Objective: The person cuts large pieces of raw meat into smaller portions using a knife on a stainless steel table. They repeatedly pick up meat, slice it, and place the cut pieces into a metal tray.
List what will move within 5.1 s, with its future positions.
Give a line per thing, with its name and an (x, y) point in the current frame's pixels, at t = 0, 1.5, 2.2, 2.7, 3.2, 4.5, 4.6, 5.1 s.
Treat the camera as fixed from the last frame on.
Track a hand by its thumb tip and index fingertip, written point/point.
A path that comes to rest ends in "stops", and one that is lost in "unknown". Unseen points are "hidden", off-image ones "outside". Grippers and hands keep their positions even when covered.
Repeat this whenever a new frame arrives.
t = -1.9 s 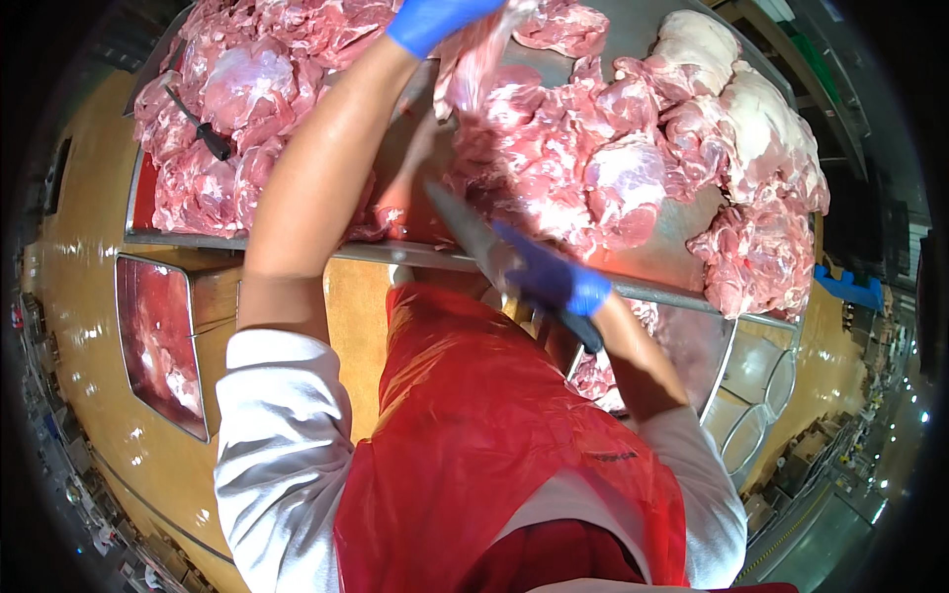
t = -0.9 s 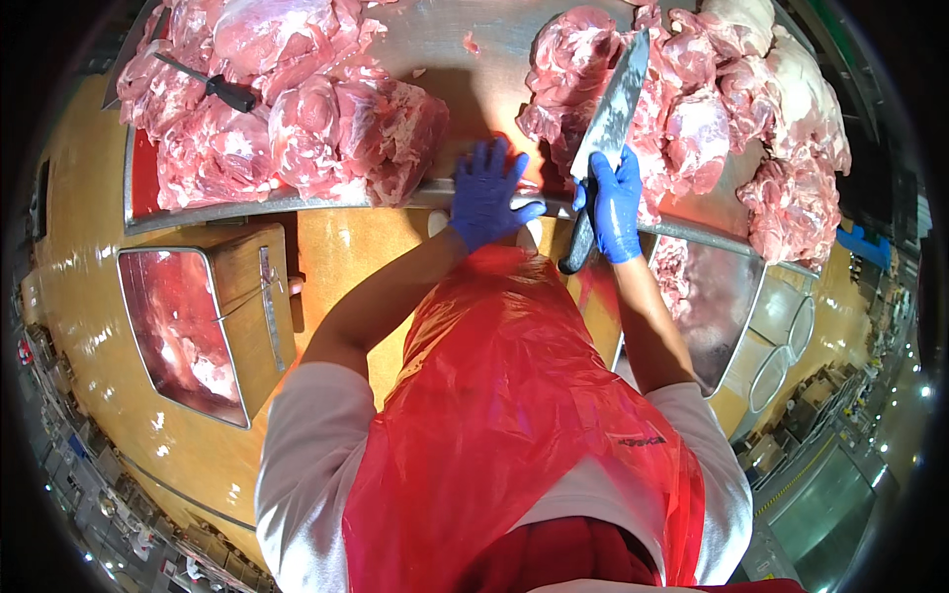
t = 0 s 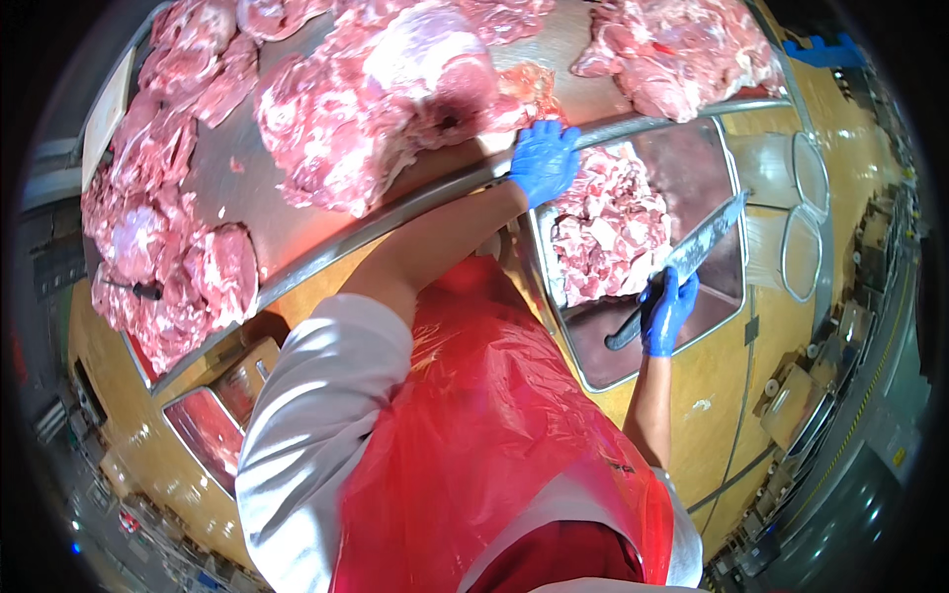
large black-handled butcher knife: (685, 259) (360, 62) (340, 46) (359, 84) (375, 99) (409, 145) (352, 85) (364, 92)
dark red meat slab: (326, 133) (319, 124) (325, 122) (318, 126) (320, 134) (313, 104) (288, 116) (252, 166)
left hand: (576, 159)/(576, 136) (313, 129)/(266, 107) (329, 145)/(298, 124) (330, 144)/(300, 124) (334, 152)/(306, 129) (316, 136)/(319, 114) (270, 153)/(273, 126) (278, 249)/(288, 223)
right hand: (670, 267)/(674, 262) (379, 104)/(387, 63) (378, 112)/(366, 75) (393, 137)/(372, 87) (406, 155)/(385, 105) (434, 198)/(420, 159) (371, 155)/(361, 132) (365, 116)/(376, 99)

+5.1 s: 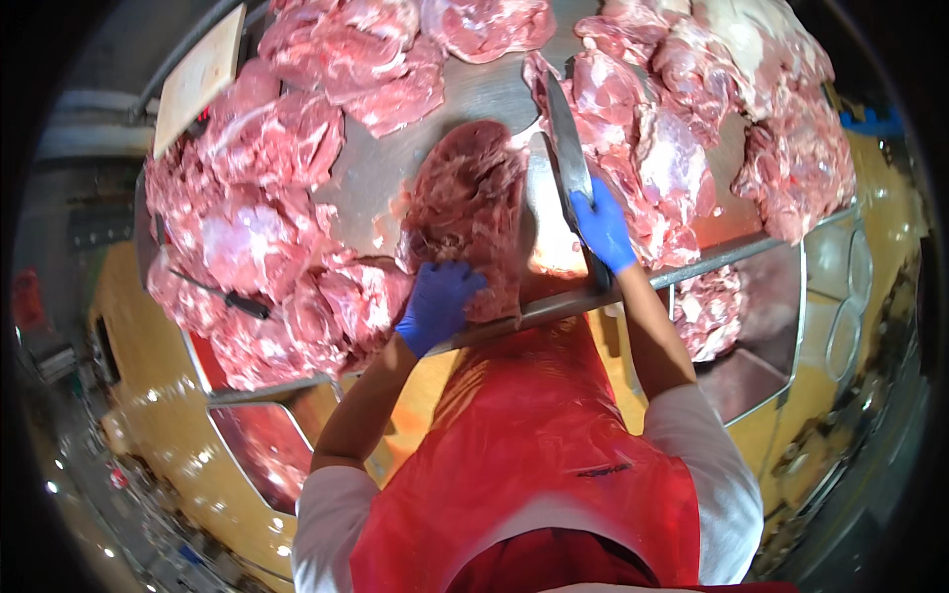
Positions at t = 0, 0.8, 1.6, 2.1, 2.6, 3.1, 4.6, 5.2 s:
large black-handled butcher knife: (571, 163) (542, 91) (425, 180) (452, 180) (434, 162) (392, 156) (442, 89) (753, 142)
dark red meat slab: (467, 215) (477, 197) (464, 153) (468, 129) (486, 116) (486, 116) (399, 195) hidden
small meat chunk with fat edge: hidden hidden hidden hidden (416, 189) (451, 227) (373, 30) (373, 30)
left hand: (461, 303)/(480, 280) (493, 305)/(454, 266) (457, 232)/(426, 225) (441, 213)/(425, 204) (433, 201)/(397, 204) (423, 246)/(420, 212) (357, 148)/(364, 115) (526, 188)/(520, 159)
right hand: (573, 190)/(578, 173) (549, 113)/(540, 135) (495, 221)/(462, 185) (502, 213)/(468, 182) (497, 207)/(471, 168) (434, 214)/(416, 185) (439, 128)/(435, 119) (727, 172)/(722, 169)

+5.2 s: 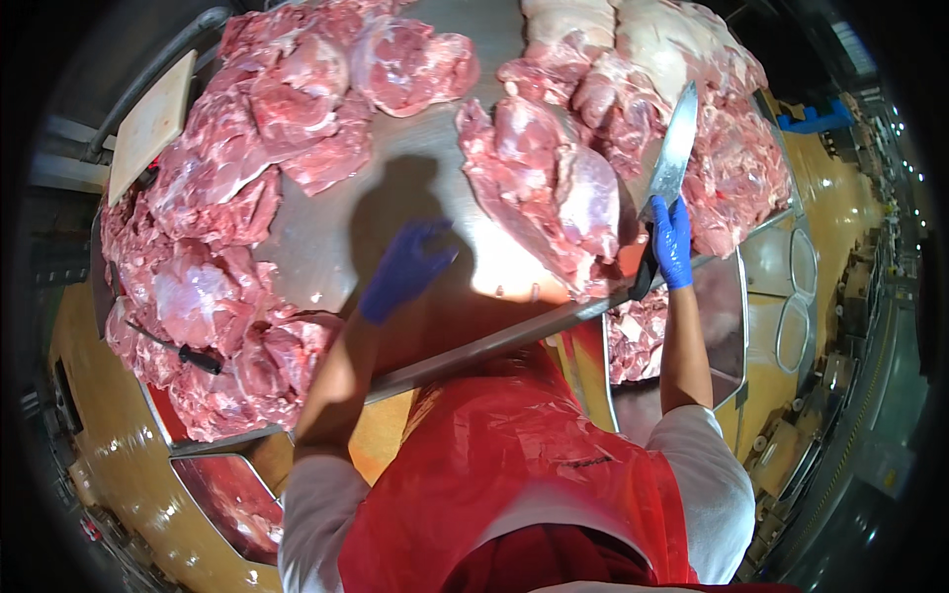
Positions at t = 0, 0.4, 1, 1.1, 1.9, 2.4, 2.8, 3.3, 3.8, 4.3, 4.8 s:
large black-handled butcher knife: (670, 163) (607, 158) (538, 172) (534, 163) (469, 260) (466, 267) (562, 217) (673, 232) (490, 255) (577, 254) (461, 267)
large meat piece with silvery membrane: (549, 193) (558, 193) (498, 204) (490, 208) (478, 194) stops
fatty meat scrap: hidden hidden hidden hidden (465, 286) (421, 271) (420, 287) (419, 306) (418, 326) stops
left hand: (445, 239)/(437, 212) (519, 224)/(489, 196) (442, 208)/(432, 186) (438, 213)/(425, 191) (431, 268)/(422, 262) (403, 253)/(401, 251) (469, 248)/(473, 236) (516, 316)/(516, 308) (484, 307)/(470, 299) (508, 307)/(495, 304) (490, 288)/(491, 296)
right hand: (645, 197)/(641, 194) (610, 175)/(601, 161) (537, 190)/(540, 165) (529, 187)/(532, 165) (503, 277)/(476, 249) (491, 283)/(457, 249) (601, 248)/(583, 203) (685, 271)/(687, 226) (540, 277)/(517, 244) (631, 256)/(602, 246) (532, 275)/(501, 259)

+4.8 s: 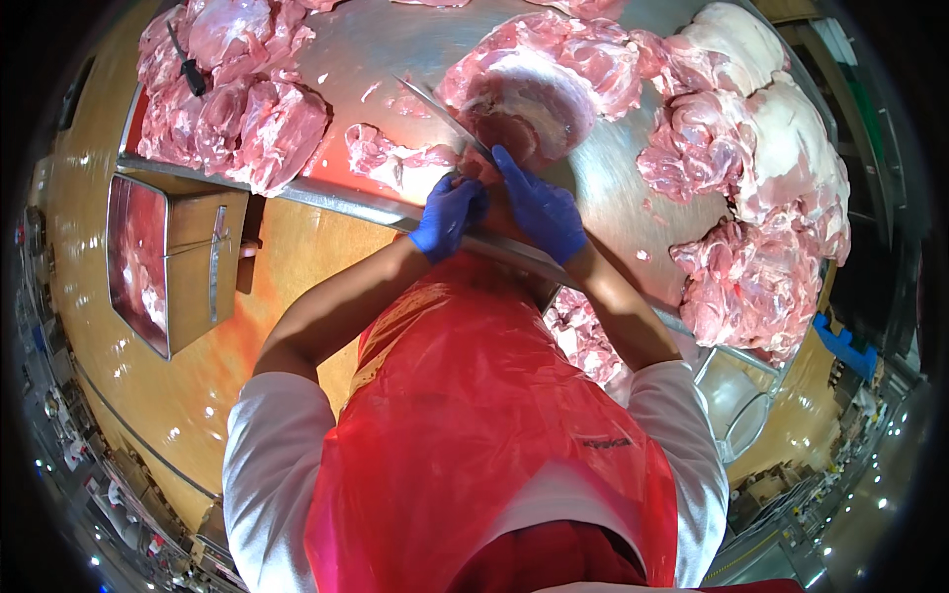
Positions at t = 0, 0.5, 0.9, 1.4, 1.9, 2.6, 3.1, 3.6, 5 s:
large black-handled butcher knife: (467, 136) (566, 218) (559, 169) (530, 215) (498, 180) (491, 165) (478, 170) (542, 177) (603, 416)
fatty meat scrap: (393, 160) (393, 160) (393, 160) (393, 160) (393, 160) (393, 160) (393, 160) (356, 141) hidden
left hand: (477, 180)/(472, 187) (465, 191)/(468, 201) (509, 187)/(508, 190) (492, 189)/(492, 191) (460, 174)/(464, 179) (448, 153)/(441, 140) (445, 137)/(442, 139) (380, 116)/(381, 101) (521, 266)/(541, 245)
right hand: (523, 197)/(507, 155) (617, 261)/(600, 227) (587, 226)/(591, 187) (572, 244)/(543, 210) (547, 231)/(523, 186) (533, 218)/(517, 170) (493, 195)/(493, 151) (545, 230)/(569, 183) (581, 419)/(606, 423)

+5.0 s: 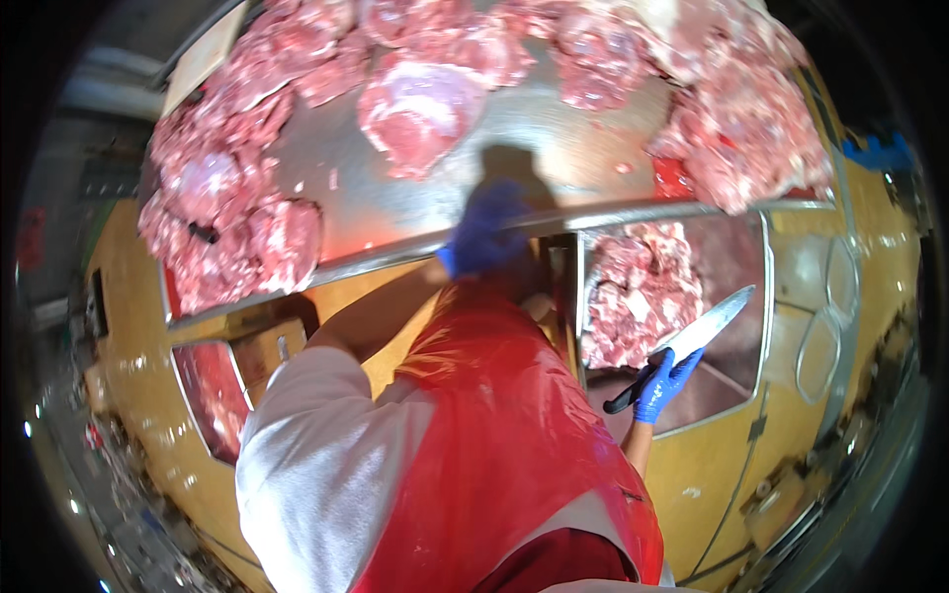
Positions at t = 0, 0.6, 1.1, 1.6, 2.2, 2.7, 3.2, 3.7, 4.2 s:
large black-handled butcher knife: (690, 338) (614, 231) (656, 284) (684, 369) (677, 391) (699, 355) (644, 220) (676, 350) (698, 369)
left hand: (520, 237)/(522, 210) (438, 202)/(426, 176) (544, 180)/(548, 144) (674, 224)/(692, 203) (662, 206)/(682, 186) (679, 293)/(699, 281) (380, 244)/(381, 205) (624, 225)/(641, 207) (650, 264)/(664, 257)
right hand: (670, 352)/(697, 344) (599, 264)/(630, 235) (639, 308)/(669, 290) (663, 381)/(688, 378) (654, 401)/(676, 402) (683, 362)/(707, 358) (632, 243)/(660, 225) (652, 360)/(679, 358) (673, 378)/(695, 380)

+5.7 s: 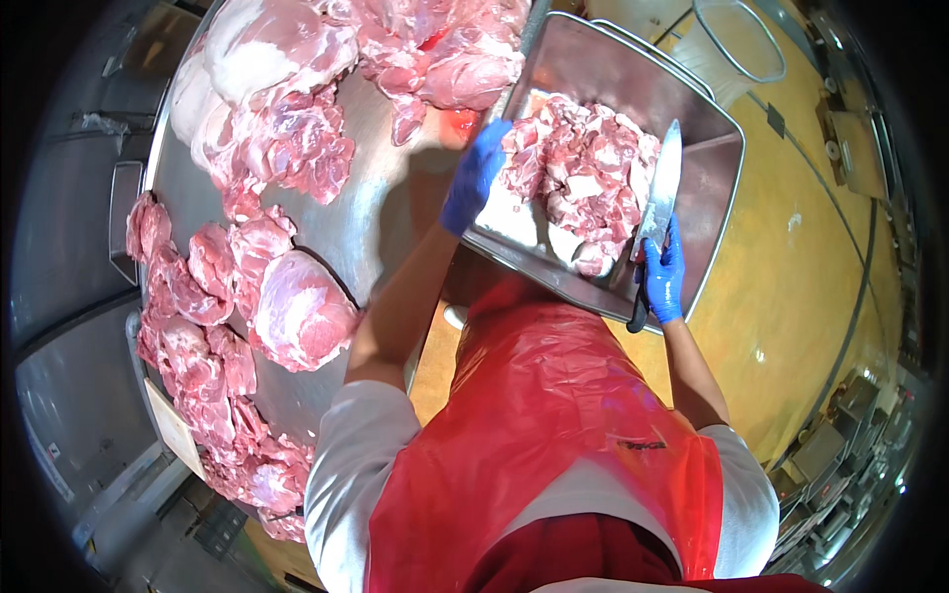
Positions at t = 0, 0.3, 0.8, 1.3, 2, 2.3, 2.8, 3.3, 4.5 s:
large black-handled butcher knife: (658, 208) (601, 180) (649, 227) (598, 182) (275, 246) (263, 255) (288, 231) (274, 175) (318, 285)
large meat piece with silvery membrane: (294, 294) (294, 294) (294, 294) (294, 294) (293, 290) (305, 283) (313, 280) (312, 268) (332, 280)
left hand: (494, 151)/(495, 125) (406, 267)/(381, 235) (511, 106)/(512, 84) (390, 252)/(383, 236) (298, 321)/(284, 313) (331, 318)/(302, 324) (359, 304)/(317, 315) (272, 253)/(256, 238) (315, 317)/(295, 314)
right hand: (648, 242)/(666, 216) (600, 222)/(617, 186) (644, 263)/(660, 232) (593, 216)/(608, 181) (281, 264)/(288, 253) (272, 267)/(282, 253) (298, 243)/(307, 235) (286, 202)/(303, 188) (358, 301)/(315, 273)

